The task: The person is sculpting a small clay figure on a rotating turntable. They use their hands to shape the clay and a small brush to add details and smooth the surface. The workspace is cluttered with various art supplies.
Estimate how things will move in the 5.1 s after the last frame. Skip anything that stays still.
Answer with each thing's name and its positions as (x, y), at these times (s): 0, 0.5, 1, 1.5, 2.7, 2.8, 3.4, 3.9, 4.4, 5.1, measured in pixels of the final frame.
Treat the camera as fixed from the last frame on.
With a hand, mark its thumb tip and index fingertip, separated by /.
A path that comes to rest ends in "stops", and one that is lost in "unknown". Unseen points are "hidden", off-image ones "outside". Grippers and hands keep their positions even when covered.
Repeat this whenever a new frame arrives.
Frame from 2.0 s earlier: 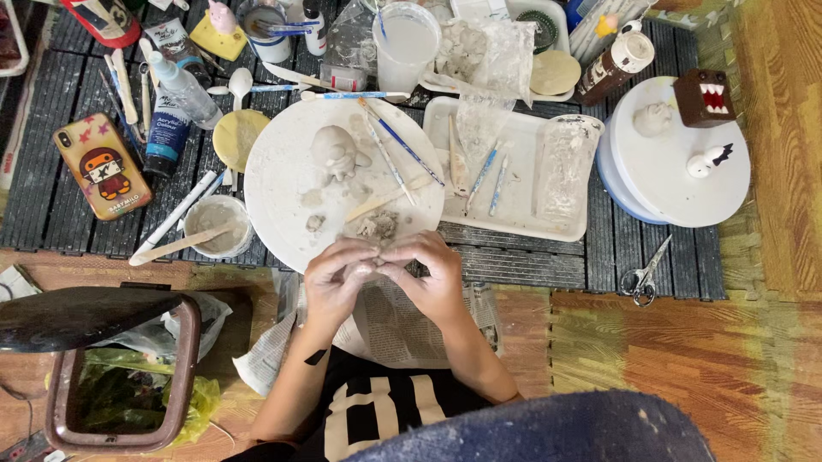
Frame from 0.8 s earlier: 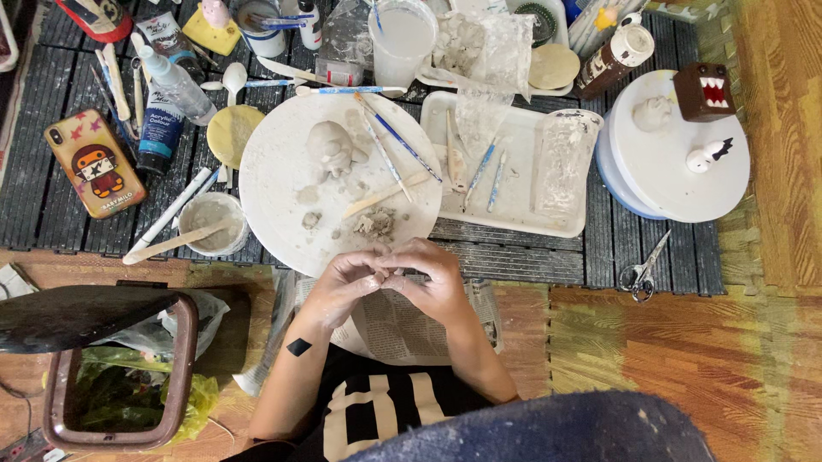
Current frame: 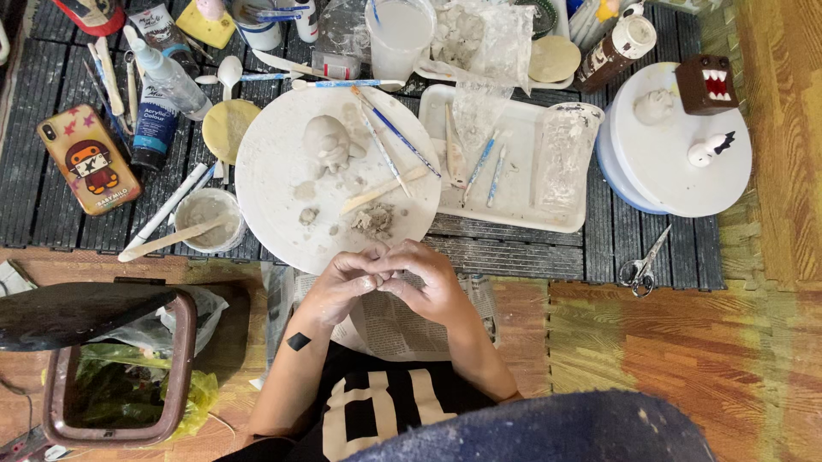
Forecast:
small piece of grey clay: (380, 278) (379, 283) (380, 284) (384, 274) (387, 270) (386, 268) (385, 273) (335, 235) hidden hidden
white and light blue sculpting tool: (387, 154) (387, 154) (387, 154) (387, 154) (387, 154) (387, 154) (387, 154) (387, 154) (416, 172) (464, 190)
left hand: (374, 283)/(377, 279) (372, 292)/(383, 283) (375, 289)/(386, 281) (381, 286)/(386, 268) (389, 277)/(387, 273) (380, 279)/(380, 274) (387, 277)/(374, 262) (337, 236)/(327, 231) (334, 229)/(322, 218) (328, 225)/(319, 216)
right hand: (380, 285)/(378, 266) (380, 287)/(381, 273) (380, 290)/(375, 275) (387, 278)/(395, 258) (393, 276)/(390, 270) (392, 276)/(387, 271) (397, 274)/(382, 274) (417, 156)/(426, 139) (411, 176)/(419, 168) (459, 182)/(459, 180)

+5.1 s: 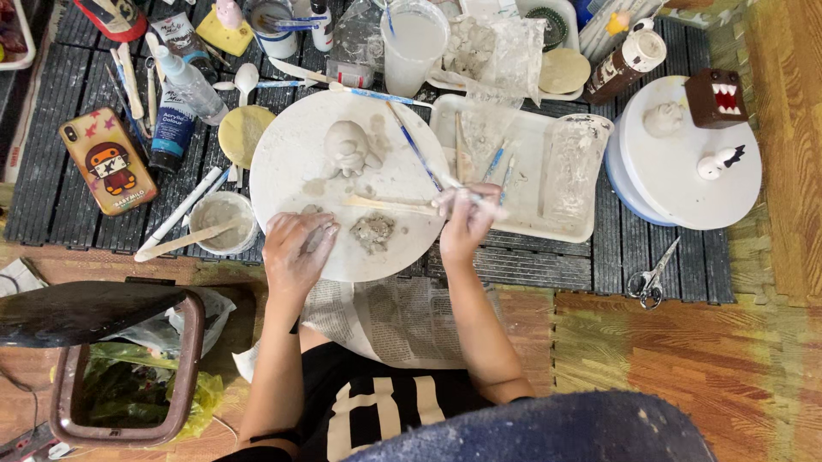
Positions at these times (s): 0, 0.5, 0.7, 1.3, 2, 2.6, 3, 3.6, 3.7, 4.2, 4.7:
white and light blue sculpting tool: (470, 196) (425, 205) (411, 213) (407, 208) (408, 207) (409, 206) (408, 205) (441, 200) (436, 196) (421, 203) (421, 203)
dark blue paintbrush: (414, 146) (414, 146) (414, 146) (414, 146) (414, 146) (414, 146) (414, 146) (414, 146) (414, 146) (424, 155) (437, 156)
right hand: (466, 189)/(466, 186) (410, 199)/(414, 191) (397, 211)/(401, 203) (393, 207)/(399, 200) (393, 206)/(399, 201) (394, 206)/(398, 200) (391, 206)/(397, 201) (416, 190)/(418, 186) (420, 197)/(422, 184) (432, 181)/(443, 176) (446, 160)/(444, 149)

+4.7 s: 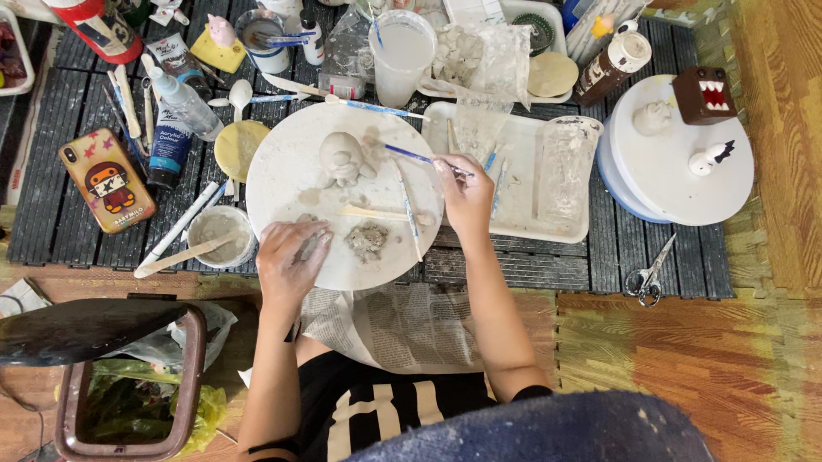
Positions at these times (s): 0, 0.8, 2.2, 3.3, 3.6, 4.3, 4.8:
small piece of grey clay: hidden hidden (342, 248) (354, 251) (356, 250) (373, 267) hidden
dark blue paintbrush: (421, 158) (465, 104) (410, 230) (437, 258) (414, 213) (400, 233) (440, 211)
left hand: (328, 238)/(322, 225) (321, 236)/(316, 224) (337, 254)/(335, 244) (355, 256)/(347, 247) (354, 255)/(350, 248) (375, 275)/(356, 263) (372, 272)/(363, 262)
right hand: (438, 165)/(436, 154) (487, 109)/(485, 110) (450, 214)/(437, 216) (479, 262)/(464, 254) (448, 238)/(431, 234) (384, 276)/(406, 266) (413, 238)/(426, 246)

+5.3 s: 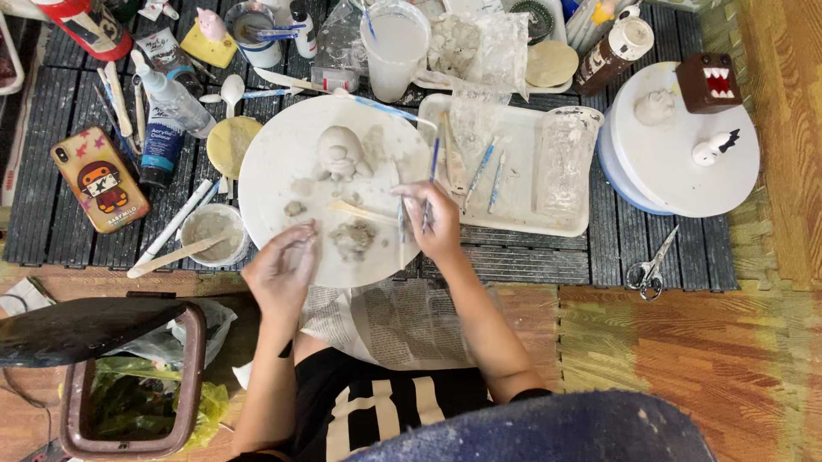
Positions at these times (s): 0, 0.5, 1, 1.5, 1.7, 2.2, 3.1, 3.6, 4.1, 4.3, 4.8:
small piece of grey clay: hidden hidden (357, 249) (361, 246) (358, 240) (360, 249) (349, 206) (357, 187) (363, 183) stops
dark blue paintbrush: (433, 173) (436, 179) (401, 203) (400, 205) (396, 210) (403, 217) (438, 172) (418, 131) (334, 114) stops
grey clay figure: (340, 153) (340, 153) (340, 153) (340, 153) (340, 153) (340, 153) (340, 153) (340, 153) (378, 155) (375, 156) (371, 157)
left hand: (314, 242)/(304, 231) (338, 244)/(329, 233) (356, 257)/(347, 245) (352, 255)/(349, 243) (355, 253)/(332, 239) (366, 260)/(341, 247) (351, 211)/(340, 201) (357, 193)/(348, 187) (360, 186)/(348, 186) (360, 187)/(349, 187) (365, 191)/(346, 182)
right hand: (407, 195)/(401, 192) (411, 202)/(410, 204) (367, 252)/(396, 249) (366, 254)/(394, 247) (366, 255)/(395, 247) (374, 257)/(402, 255) (425, 211)/(416, 193) (417, 182)/(402, 158) (396, 171)/(377, 127) stops

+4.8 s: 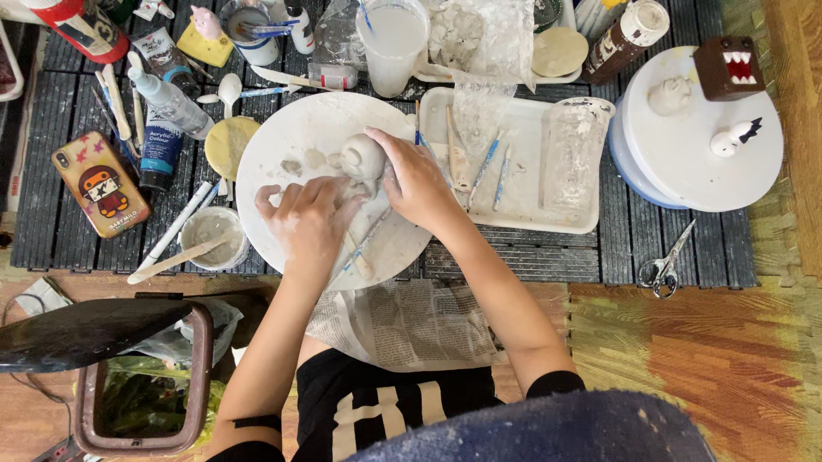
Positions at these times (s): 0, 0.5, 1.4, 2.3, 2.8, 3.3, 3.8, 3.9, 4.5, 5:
grey clay figure: (362, 159) (359, 158) (322, 164) stops
left hand: (360, 192)/(340, 184) (335, 206)/(308, 163) (343, 211)/(300, 131) (348, 213)/(294, 136) stops
right hand: (387, 175)/(370, 128) (361, 202)/(369, 191) (354, 188)/(355, 173) (345, 178)/(346, 170) (351, 180)/(350, 171) (353, 177)/(349, 171) (353, 182)/(352, 167) (357, 175)/(355, 166) (348, 179)/(351, 172) (347, 180)/(352, 166)

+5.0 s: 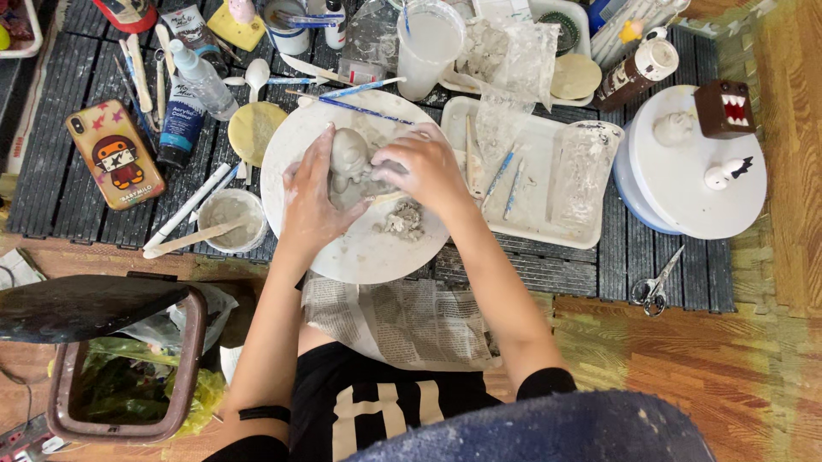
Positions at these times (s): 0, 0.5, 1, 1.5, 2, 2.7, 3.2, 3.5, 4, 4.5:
left hand: (369, 206)/(329, 129) (372, 203)/(316, 139) (374, 207)/(318, 139) (372, 208)/(319, 137) (369, 193)/(335, 122) (383, 180)/(350, 112) (386, 179)/(351, 108) (379, 173)/(350, 105) (381, 173)/(349, 105) (375, 200)/(329, 105)
right hand: (374, 174)/(380, 162) (370, 178)/(373, 170) (370, 179)/(373, 167) (382, 175)/(381, 159) (383, 170)/(389, 148) (419, 184)/(423, 173) (421, 190)/(423, 181) (425, 190)/(423, 181) (417, 199)/(418, 184) (420, 202)/(422, 183)

